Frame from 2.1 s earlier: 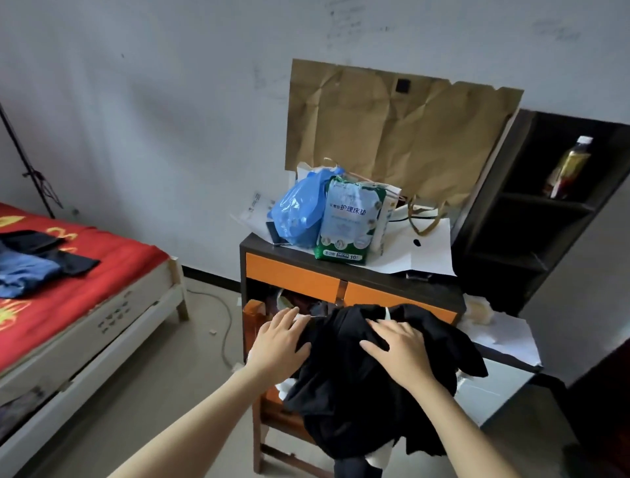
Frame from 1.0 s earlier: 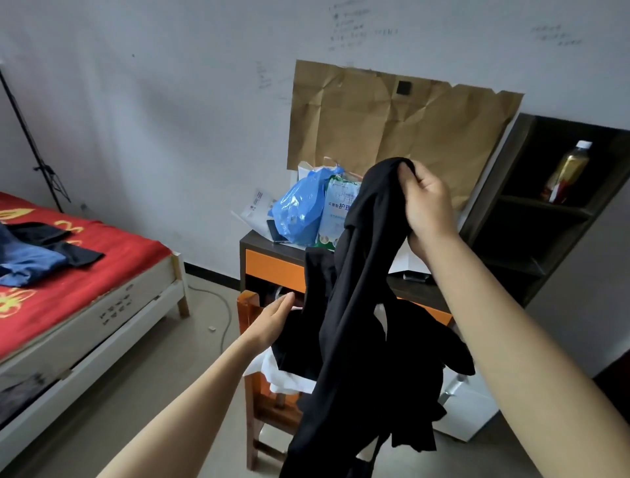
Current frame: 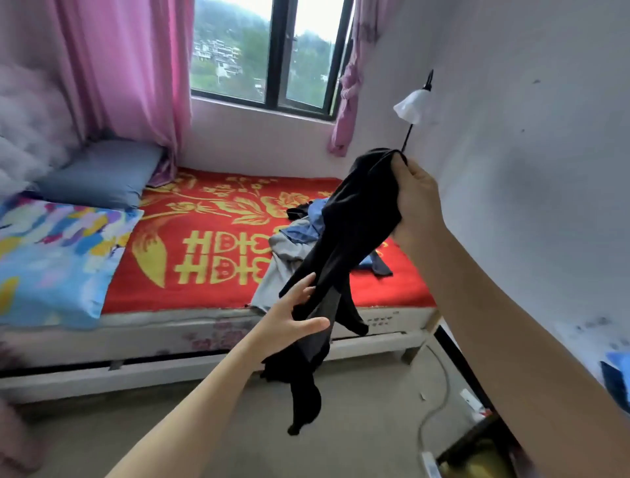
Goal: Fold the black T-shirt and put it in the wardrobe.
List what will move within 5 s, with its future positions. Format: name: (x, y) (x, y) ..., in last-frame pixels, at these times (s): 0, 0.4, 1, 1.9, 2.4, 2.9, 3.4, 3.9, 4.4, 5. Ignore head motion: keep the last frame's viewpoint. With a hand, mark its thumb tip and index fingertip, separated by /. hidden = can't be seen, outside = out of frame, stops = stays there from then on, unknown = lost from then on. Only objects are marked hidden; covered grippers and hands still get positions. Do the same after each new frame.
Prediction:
black T-shirt with grey square print: (330, 276) (227, 226) (221, 232) (180, 213) (185, 171) (222, 245) (225, 252) (221, 222) (221, 171) (231, 180)
left hand: (332, 318)/(315, 269) (234, 274)/(210, 240) (188, 254)/(181, 256) (105, 181)/(106, 182) (134, 157)/(132, 154) (183, 267)/(187, 270) (210, 271)/(215, 276) (202, 215)/(205, 214) (212, 220)/(197, 206) (194, 184)/(190, 184)
right hand: (385, 159)/(372, 160) (284, 142)/(273, 139) (264, 148)/(259, 146) (249, 157)/(244, 158) (267, 148)/(263, 148) (285, 244)/(287, 243) (274, 256)/(274, 256) (225, 227)/(220, 225) (233, 137)/(224, 130) (273, 134)/(270, 130)

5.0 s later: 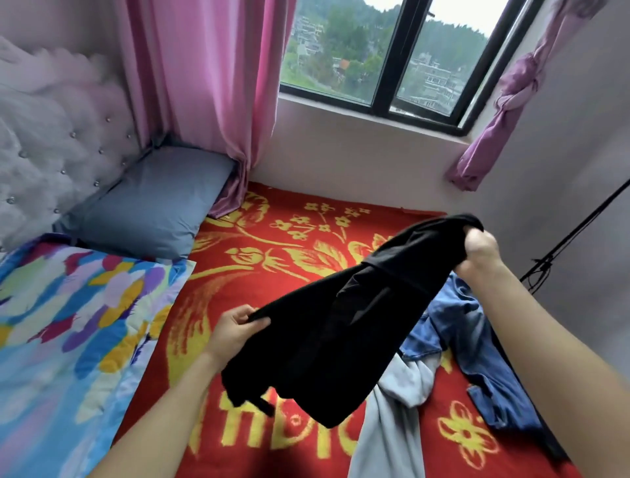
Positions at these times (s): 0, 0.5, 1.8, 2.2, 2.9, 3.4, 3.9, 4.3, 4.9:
black T-shirt with grey square print: (345, 320) (261, 355) (261, 373) (224, 382) (180, 385) (186, 362) (201, 292) (187, 285) (226, 356)
left hand: (270, 322)/(262, 327) (239, 266)/(243, 267) (239, 313)/(229, 307) (204, 259)/(205, 283) (9, 265)/(26, 288) (14, 225)/(3, 236) outside (15, 112)/(21, 136) (147, 324)/(145, 323)
right hand: (452, 229)/(446, 219) (404, 335)/(389, 323) (225, 270)/(242, 275) (257, 314)/(272, 327) (274, 314)/(271, 312) (325, 249)/(344, 260) (357, 199)/(391, 211) (338, 181)/(373, 196) (330, 341)/(343, 331)

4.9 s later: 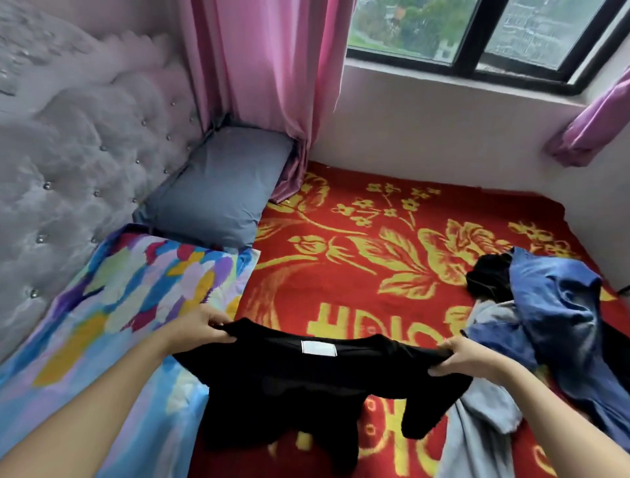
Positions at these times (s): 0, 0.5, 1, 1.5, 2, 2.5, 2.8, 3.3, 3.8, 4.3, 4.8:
black T-shirt with grey square print: (315, 384) (318, 291) (311, 326) (311, 324) (312, 327) (311, 365) (312, 404) (316, 392) (313, 362) (323, 353) (334, 349)
left hand: (232, 342)/(231, 343) (277, 211)/(262, 199) (277, 378)/(249, 370) (241, 379)/(222, 369) (222, 391)/(217, 393) (205, 463)/(202, 469) outside (292, 380)/(284, 359) (325, 331)/(325, 319) (350, 316)/(349, 301) (355, 312)/(348, 295)
right hand: (430, 373)/(448, 365) (394, 237)/(406, 228) (355, 384)/(375, 372) (369, 390)/(380, 383) (390, 402)/(387, 395) (421, 468)/(421, 465) outside (383, 369)/(389, 365) (380, 318)/(379, 318) (418, 332)/(442, 339) (418, 319)/(423, 317)

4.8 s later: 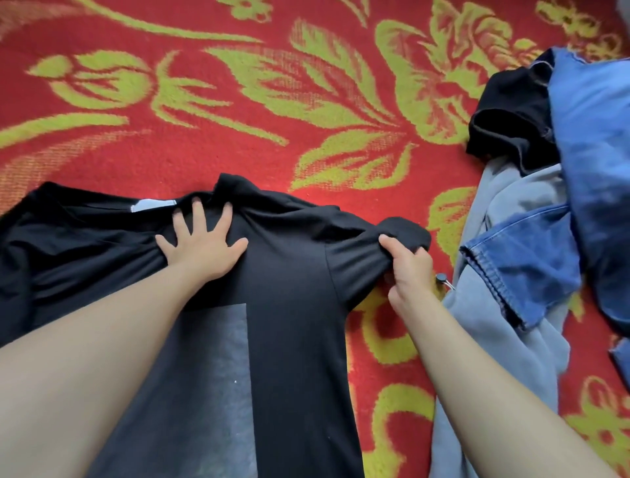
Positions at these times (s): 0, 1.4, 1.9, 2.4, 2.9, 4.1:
black T-shirt with grey square print: (192, 345) (191, 341) (189, 349) (154, 382) (159, 375) (166, 357)
left hand: (244, 237)/(226, 200) (245, 245)/(228, 201) (225, 223)/(217, 198) (209, 273)/(221, 285) (167, 300)/(170, 284) (189, 316)/(172, 319)
right hand: (379, 237)/(389, 233) (359, 316)/(334, 261) (440, 246)/(434, 238) (277, 353)/(278, 301) (331, 369)/(323, 306) (317, 342)/(300, 300)

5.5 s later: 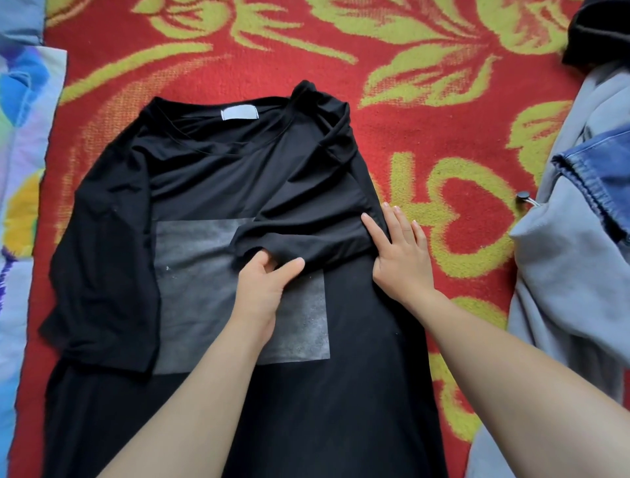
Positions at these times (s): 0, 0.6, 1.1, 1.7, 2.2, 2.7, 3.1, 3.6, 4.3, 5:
black T-shirt with grey square print: (236, 301) (234, 305) (243, 322) (237, 325) (117, 352) (174, 340) (170, 326) (232, 309) (239, 305) (235, 277)
left hand: (301, 258)/(297, 247) (289, 266)/(276, 278) (220, 272)/(211, 254) (74, 340)/(43, 322) (56, 332)/(79, 354) (81, 273)/(115, 294) outside (147, 283)/(124, 253) (53, 310)/(62, 305) (96, 246)/(111, 242)
right hand: (385, 256)/(365, 214) (384, 256)/(367, 205) (296, 320)/(292, 277) (145, 327)/(179, 315) (96, 251)/(75, 241) (99, 274)/(77, 252) (113, 285)/(93, 254) (249, 270)/(249, 290) (237, 304)/(243, 306) (324, 170)/(341, 156)

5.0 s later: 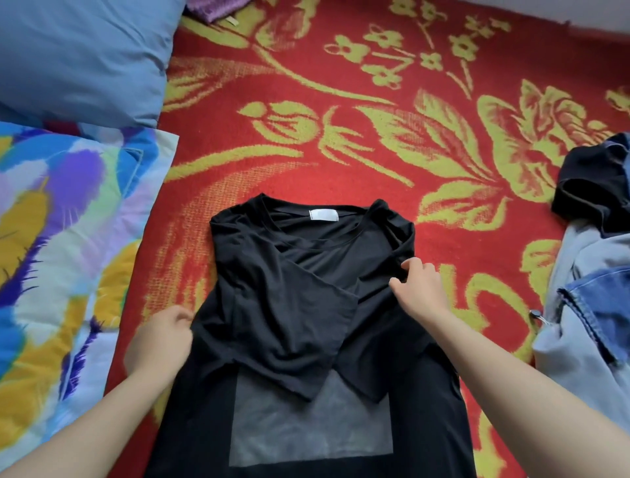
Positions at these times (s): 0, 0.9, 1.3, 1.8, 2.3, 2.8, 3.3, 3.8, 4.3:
black T-shirt with grey square print: (313, 365) (314, 330) (320, 351) (329, 438) (325, 469) (316, 443) (322, 440) outside outside
left hand: (177, 319)/(187, 314) (206, 183)/(206, 179) (185, 196)/(194, 196) (136, 351)/(156, 356) (171, 410)/(192, 390) (199, 351)/(199, 295) (196, 330)/(190, 324) (193, 369)/(202, 364) outside
right hand: (395, 276)/(405, 263) (426, 222)/(434, 221) (444, 244)/(457, 237) (477, 360)/(482, 356) (436, 367)/(423, 339) (415, 346)/(411, 300) (431, 312)/(427, 311) (477, 345)/(473, 345) outside

